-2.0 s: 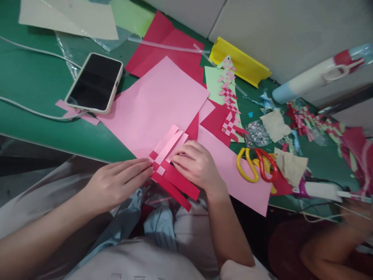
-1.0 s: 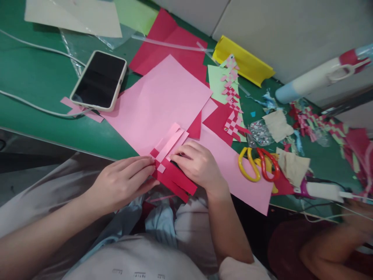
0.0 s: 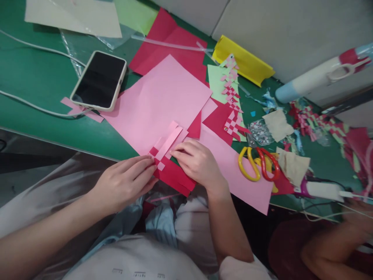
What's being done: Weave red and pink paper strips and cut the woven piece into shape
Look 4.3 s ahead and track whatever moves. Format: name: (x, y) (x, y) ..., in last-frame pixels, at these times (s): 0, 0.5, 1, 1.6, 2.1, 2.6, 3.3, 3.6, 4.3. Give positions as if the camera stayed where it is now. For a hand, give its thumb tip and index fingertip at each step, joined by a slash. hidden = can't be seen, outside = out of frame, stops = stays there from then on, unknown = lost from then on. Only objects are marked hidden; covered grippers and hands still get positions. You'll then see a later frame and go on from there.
left hand: (153, 178)/(159, 168) (155, 177)/(160, 166) (154, 177)/(160, 165) (148, 169)/(155, 150) (147, 168)/(155, 151) (144, 169)/(153, 155) (143, 171)/(153, 155) (137, 169)/(148, 160) (143, 171)/(160, 159)
right hand: (178, 155)/(170, 156) (180, 156)/(165, 150) (177, 155)/(164, 151) (177, 155)/(164, 152) (178, 156)/(164, 152) (167, 164)/(165, 153) stops

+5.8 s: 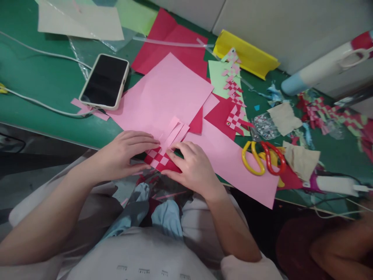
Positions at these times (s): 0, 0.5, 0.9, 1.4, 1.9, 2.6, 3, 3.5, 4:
red and pink woven paper piece: (165, 155) (165, 155) (165, 154) (166, 154) (168, 155) (169, 156) (169, 156) (173, 159) (171, 159)
left hand: (150, 166)/(159, 148) (150, 163)/(159, 146) (150, 167)/(159, 144) (157, 161)/(165, 154) stops
right hand: (163, 171)/(166, 153) (162, 172)/(166, 153) (163, 171)/(166, 153) (164, 170)/(166, 153) (175, 161)/(174, 156) (178, 164)/(175, 159) (182, 164)/(179, 161) (205, 180)/(199, 169) (202, 181)/(197, 175)

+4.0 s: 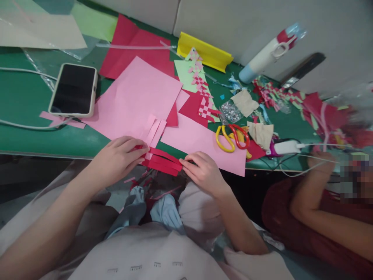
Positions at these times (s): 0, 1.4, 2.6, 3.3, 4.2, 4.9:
left hand: (141, 158)/(150, 152) (139, 156)/(153, 147) (144, 157)/(144, 142) (142, 157)/(150, 147) stops
right hand: (185, 166)/(180, 163) (181, 162)/(173, 159) (181, 162)/(173, 160) (182, 163)/(173, 160) (183, 164)/(173, 161) (181, 171)/(174, 168)

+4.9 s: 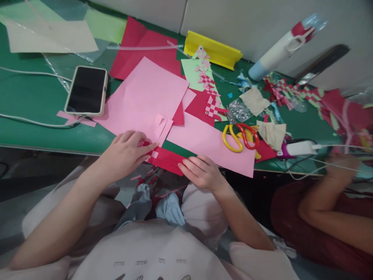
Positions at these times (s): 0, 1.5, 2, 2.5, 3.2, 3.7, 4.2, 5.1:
left hand: (149, 155)/(157, 145) (150, 158)/(157, 146) (149, 160)/(156, 146) (125, 150)/(133, 143) (135, 160)/(134, 155) (133, 159)/(138, 158) (140, 160)/(153, 153) (142, 160)/(157, 150)
right hand: (187, 169)/(179, 166) (180, 175)/(180, 165) (163, 169)/(156, 157) (163, 167)/(155, 157) (163, 167)/(154, 157) (162, 167)/(155, 157) (162, 167)/(155, 157) (172, 163)/(164, 154)

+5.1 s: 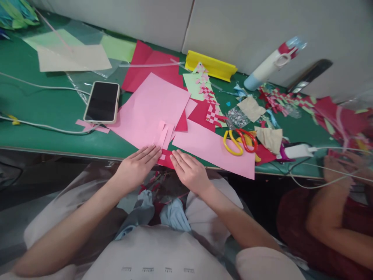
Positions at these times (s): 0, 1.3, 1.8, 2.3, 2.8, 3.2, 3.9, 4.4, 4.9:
yellow hot glue gun: (248, 142) (248, 142) (248, 142) (248, 142) (255, 147) (262, 137) (254, 131) (204, 145) (203, 144)
left hand: (150, 163)/(164, 153) (154, 167)/(163, 153) (157, 167)/(163, 154) (163, 164)/(163, 154) (167, 165)/(161, 152) (168, 165)/(162, 154) (168, 167)/(163, 155) (166, 165)/(163, 154) (165, 165)/(163, 156)
right hand: (178, 165)/(170, 157) (187, 165)/(174, 156) (210, 163)/(202, 168) (251, 158)/(247, 160) (254, 155)/(254, 153) (262, 149)/(263, 146) (262, 144)/(263, 140) (215, 156)/(215, 151) (205, 155)/(209, 144)

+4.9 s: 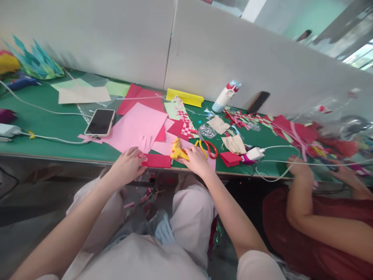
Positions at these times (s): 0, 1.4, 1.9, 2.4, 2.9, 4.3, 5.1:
yellow hot glue gun: (178, 151) (186, 163) (180, 170) (176, 167) (176, 163) (163, 161) (161, 161)
left hand: (145, 165)/(145, 160) (148, 161)/(144, 164) (146, 158)/(140, 165) stops
right hand: (180, 159)/(184, 151) (191, 169)/(184, 170) (188, 176)/(180, 180) (186, 172)/(176, 176) (185, 168)/(177, 173) (170, 164)/(166, 172) (168, 165)/(170, 172)

